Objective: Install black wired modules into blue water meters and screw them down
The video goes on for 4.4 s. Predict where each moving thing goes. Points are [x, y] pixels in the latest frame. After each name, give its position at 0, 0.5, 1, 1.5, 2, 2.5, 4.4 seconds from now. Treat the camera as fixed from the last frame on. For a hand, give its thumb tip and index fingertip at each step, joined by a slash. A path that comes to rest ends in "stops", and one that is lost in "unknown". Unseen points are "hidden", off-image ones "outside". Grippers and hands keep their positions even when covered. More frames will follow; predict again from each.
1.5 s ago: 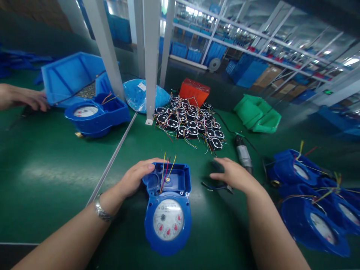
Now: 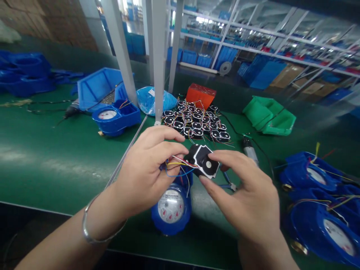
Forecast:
blue water meter with white dial: [172, 200] [172, 200] [172, 200] [172, 200] [172, 200] [172, 200] [179, 210]
black wired module: [205, 161] [194, 162] [180, 170] [175, 171] [177, 173] [179, 178] [179, 178]
left hand: [180, 157]/[189, 154] [171, 174]/[164, 171] [161, 169]/[160, 180] [155, 173]/[157, 181] [159, 176]/[160, 179] [168, 170]/[164, 145] [191, 190]/[192, 181]
right hand: [204, 174]/[209, 158] [199, 170]/[195, 158] [188, 176]/[180, 165] [184, 177]/[177, 168] [184, 179]/[177, 171] [207, 156]/[203, 150] unknown

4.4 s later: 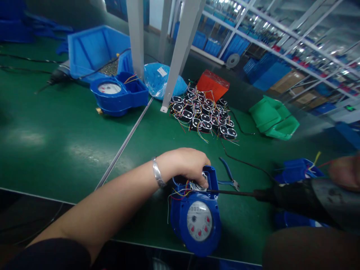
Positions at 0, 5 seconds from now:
left hand: [206, 188]/[203, 177] [212, 167]/[206, 175]

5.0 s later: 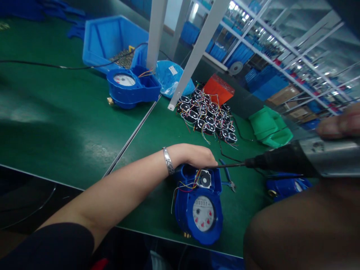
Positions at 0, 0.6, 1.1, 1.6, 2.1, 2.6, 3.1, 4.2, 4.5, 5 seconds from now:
blue water meter with white dial: [200, 203] [199, 203] [198, 204] [199, 205] [198, 204] [203, 205] [197, 173] stops
black and silver electric screwdriver: hidden hidden hidden [335, 135] [225, 153] [234, 157] stops
left hand: [218, 166]/[211, 173] [219, 167]/[206, 171] [219, 168]/[206, 171] [220, 167]/[211, 174] [215, 165]/[210, 161] [198, 177]/[195, 168] [190, 150]/[188, 146] [191, 153]/[190, 147] stops

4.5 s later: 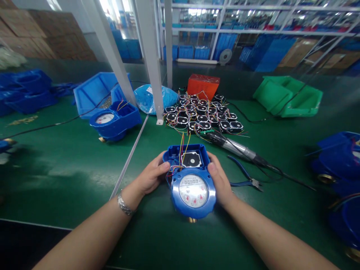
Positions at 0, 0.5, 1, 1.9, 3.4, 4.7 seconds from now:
blue water meter with white dial: [190, 181] [191, 181] [191, 181] [190, 182] [182, 174] [192, 177]
left hand: [171, 163]/[177, 156] [171, 163]/[176, 156] [171, 163]/[176, 156] [170, 164]/[176, 157] [176, 165]/[173, 151] [178, 175]/[177, 161]
right hand: [210, 161]/[202, 153] [208, 161]/[201, 153] [209, 161]/[201, 153] [208, 162]/[201, 153] [204, 167]/[200, 147] [208, 185]/[197, 149]

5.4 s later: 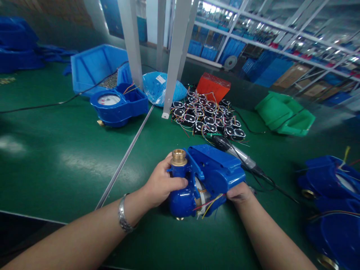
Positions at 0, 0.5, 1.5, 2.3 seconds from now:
blue water meter with white dial: [204, 181] [201, 181] [189, 187] [195, 182]
left hand: [189, 181]/[187, 164] [191, 176]/[188, 156] [186, 165]/[186, 164] [180, 154]/[178, 144]
right hand: [227, 191]/[207, 151] [222, 197]/[201, 155] [219, 183]/[198, 163] [213, 179]/[201, 160]

